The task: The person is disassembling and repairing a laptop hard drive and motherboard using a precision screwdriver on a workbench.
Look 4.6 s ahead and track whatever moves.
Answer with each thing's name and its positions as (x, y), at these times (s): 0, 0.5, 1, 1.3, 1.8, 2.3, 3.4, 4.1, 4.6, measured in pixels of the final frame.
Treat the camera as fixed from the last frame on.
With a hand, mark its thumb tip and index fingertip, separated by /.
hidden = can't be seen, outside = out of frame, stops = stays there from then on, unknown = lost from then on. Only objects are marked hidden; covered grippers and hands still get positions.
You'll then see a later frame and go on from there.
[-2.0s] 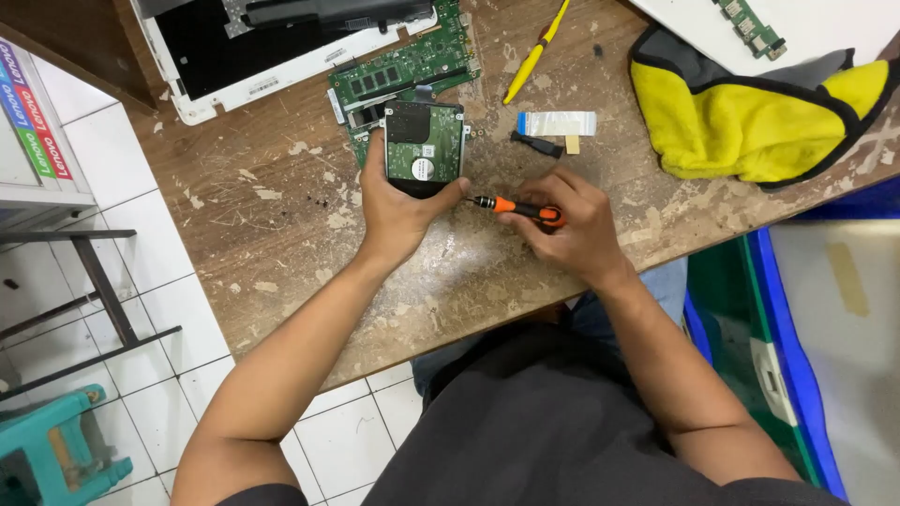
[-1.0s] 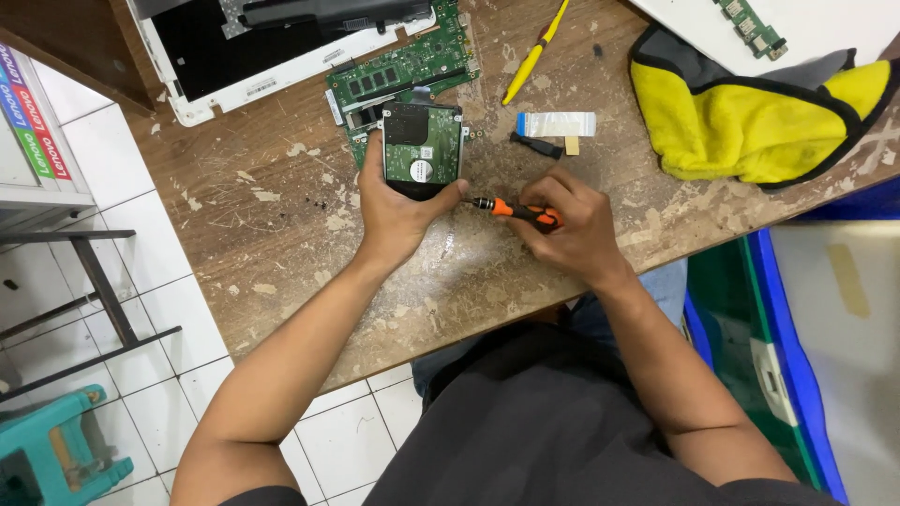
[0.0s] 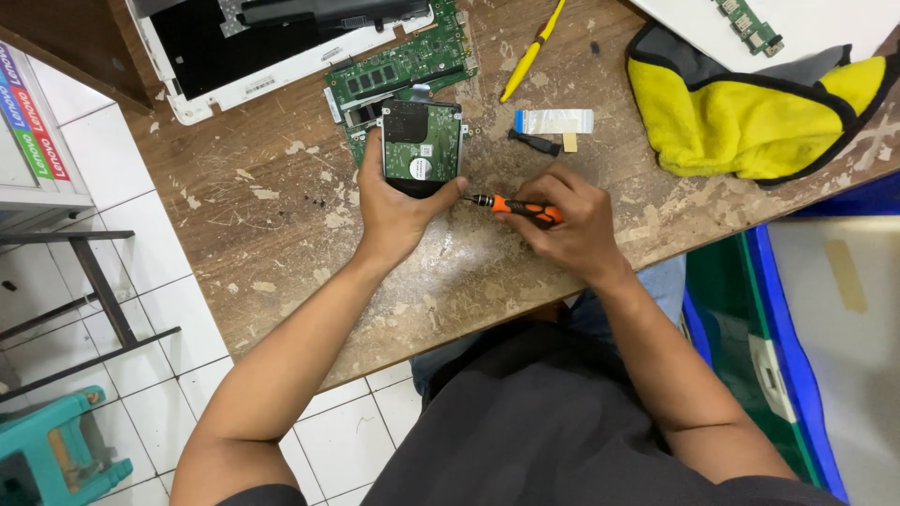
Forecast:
laptop hard drive with green circuit board: (420, 146) (421, 147) (421, 146) (419, 147) (370, 148) (387, 136) (381, 141) (396, 138) (378, 144)
orange and black precision screwdriver: (512, 205) (511, 208) (513, 206) (510, 205) (480, 148) (498, 142) (504, 149) (505, 148) (492, 145)
thin metal drive bracket: (460, 148) (460, 148) (460, 148) (457, 149) (406, 133) (424, 120) (419, 122) (434, 122) (415, 124)
left hand: (465, 180)/(413, 136) (466, 182)/(413, 138) (467, 182)/(415, 137) (465, 180)/(411, 138) (426, 158)/(327, 143) (426, 136)/(348, 123) (435, 141)/(337, 134) (449, 143)/(384, 137) (431, 141)/(369, 142)
right hand: (499, 210)/(517, 198) (498, 211)/(516, 198) (498, 210)/(520, 193) (498, 203)/(515, 205) (473, 163)/(512, 142) (495, 140)/(503, 134) (498, 158)/(508, 142) (500, 148)/(509, 140) (485, 151)/(494, 139)

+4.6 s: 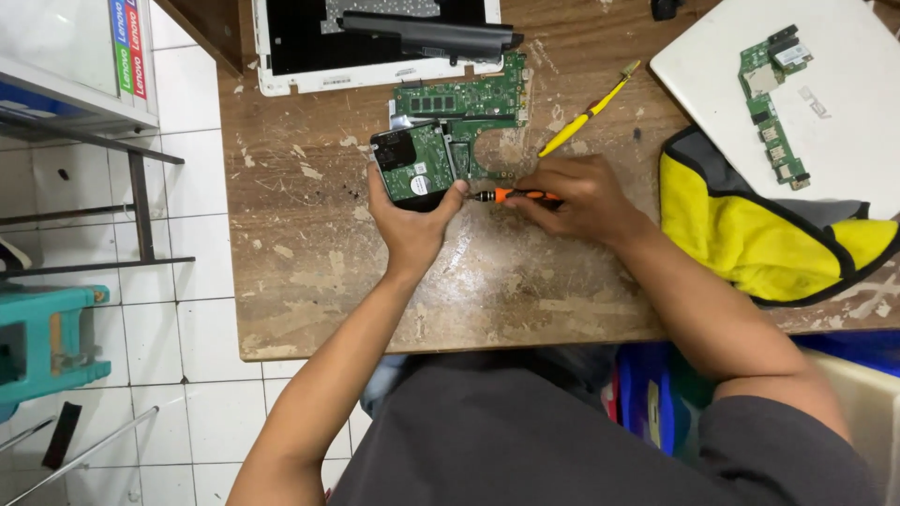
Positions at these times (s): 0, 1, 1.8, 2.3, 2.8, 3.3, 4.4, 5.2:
laptop hard drive with green circuit board: (415, 166) (415, 208) (411, 208) (417, 207) (414, 210) (413, 208) (407, 207) (403, 207)
orange and black precision screwdriver: (513, 195) (510, 218) stops
thin metal drive bracket: (451, 159) (450, 197) (446, 196) (452, 196) (449, 197) (447, 195) (440, 195) (438, 194)
left hand: (461, 178)/(409, 162) (471, 213)/(415, 200) (468, 212)/(413, 201) (469, 216)/(412, 200) (469, 214)/(414, 203) (470, 212)/(415, 198) (446, 212)/(398, 203) (447, 211)/(398, 206)
right hand: (506, 199)/(517, 190) (506, 216)/(526, 211) (504, 223)/(520, 209) (505, 219)/(526, 210) (503, 218)/(522, 210) (503, 225)/(517, 208) (502, 219)/(517, 212) (500, 227)/(513, 210)

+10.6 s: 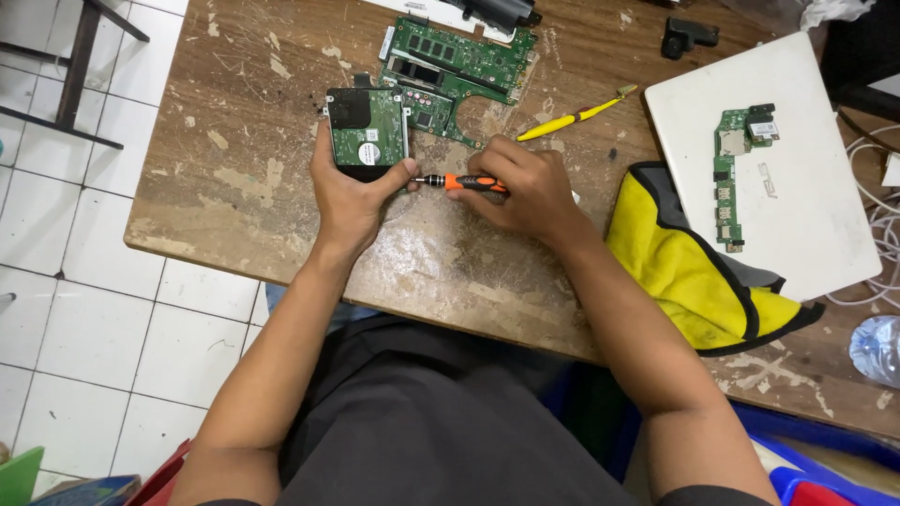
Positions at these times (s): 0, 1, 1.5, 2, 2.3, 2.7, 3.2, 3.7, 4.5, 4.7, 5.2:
right hand: (448, 192)/(472, 177) (455, 179)/(480, 182) (453, 187)/(467, 168) (461, 174)/(481, 184) (456, 182)/(478, 180) (459, 176)/(481, 182) (452, 183)/(481, 182) (455, 181)/(479, 181) (449, 190)/(466, 173) (456, 180)/(470, 182) (455, 179)/(471, 185)

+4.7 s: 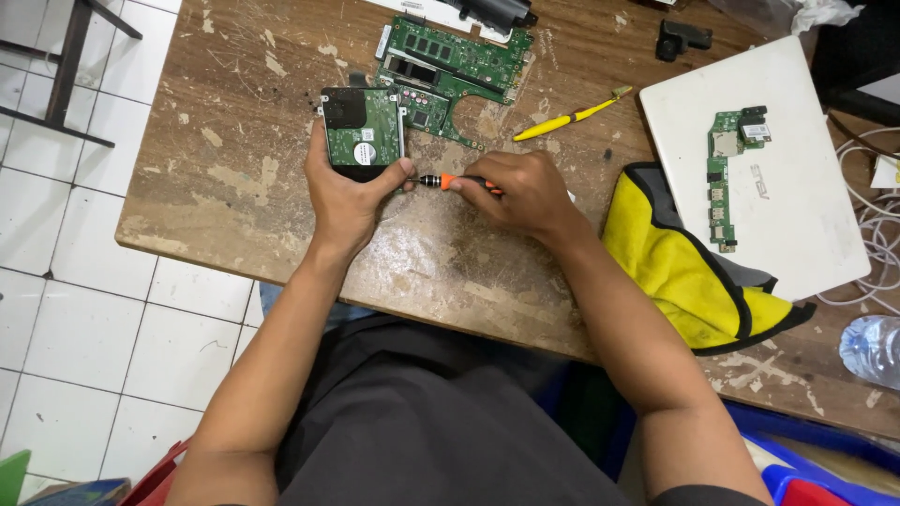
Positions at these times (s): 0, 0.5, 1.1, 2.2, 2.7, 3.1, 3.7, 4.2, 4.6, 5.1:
laptop hard drive with green circuit board: (363, 131) (363, 132) (360, 132) (358, 128) (356, 131) (347, 130) (385, 170) (383, 175) stops
orange and black precision screwdriver: (458, 183) (457, 182) (456, 181) (458, 180) (459, 181) (461, 179) (495, 136) (489, 141) (476, 159) (509, 162)
thin metal drive bracket: (402, 134) (402, 135) (399, 134) (396, 132) (394, 132) (384, 127) (415, 174) (411, 187) stops
left hand: (407, 155)/(356, 119) (400, 154)/(351, 120) (408, 157)/(357, 121) (391, 155)/(345, 123) (384, 151)/(335, 121) (377, 150)/(328, 124) (412, 209)/(365, 146) (408, 217)/(351, 143) (405, 218)/(347, 147) (401, 212)/(348, 157)
right hand: (452, 180)/(466, 182) (451, 178)/(467, 184) (446, 187)/(465, 178) (445, 189)/(464, 176) (445, 184)/(465, 175) (449, 184)/(469, 175) (480, 139)/(500, 125) (473, 143)/(491, 133) (466, 163)/(481, 155) (495, 164)/(509, 157)

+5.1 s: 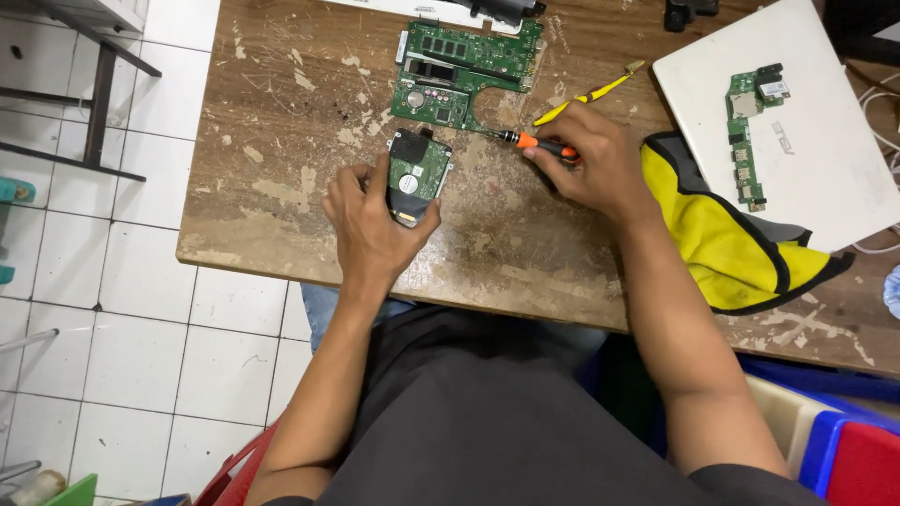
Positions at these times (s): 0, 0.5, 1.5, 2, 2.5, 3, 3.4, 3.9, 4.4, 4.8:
laptop hard drive with green circuit board: (415, 176) (415, 180) (418, 179) (418, 178) (404, 161) (398, 162) stops
small black brush: hidden (548, 174) (548, 174) (541, 166) (542, 166) (544, 169) (545, 162) (535, 166) (521, 172) (476, 181)
thin metal drive bracket: (443, 181) (444, 187) (447, 186) (447, 188) (432, 178) (426, 181) (424, 185) (424, 184) (424, 184) (427, 198)
left hand: (437, 203)/(383, 155) (438, 209)/(377, 153) (439, 201)/(400, 157) (446, 202)/(418, 174) (425, 186)/(407, 178) (424, 196)/(415, 195) (427, 215)/(422, 205) (425, 232)/(412, 213) (426, 232)/(413, 212) (425, 244)/(401, 215)
right hand: (523, 146)/(536, 138) (526, 156)/(535, 143) (537, 137)/(540, 126) (546, 174)/(559, 176) (543, 179)/(547, 163) (547, 173)/(549, 164) (545, 167)/(548, 160) (535, 170)/(539, 163) (522, 177)/(525, 170) (469, 184)/(475, 175)

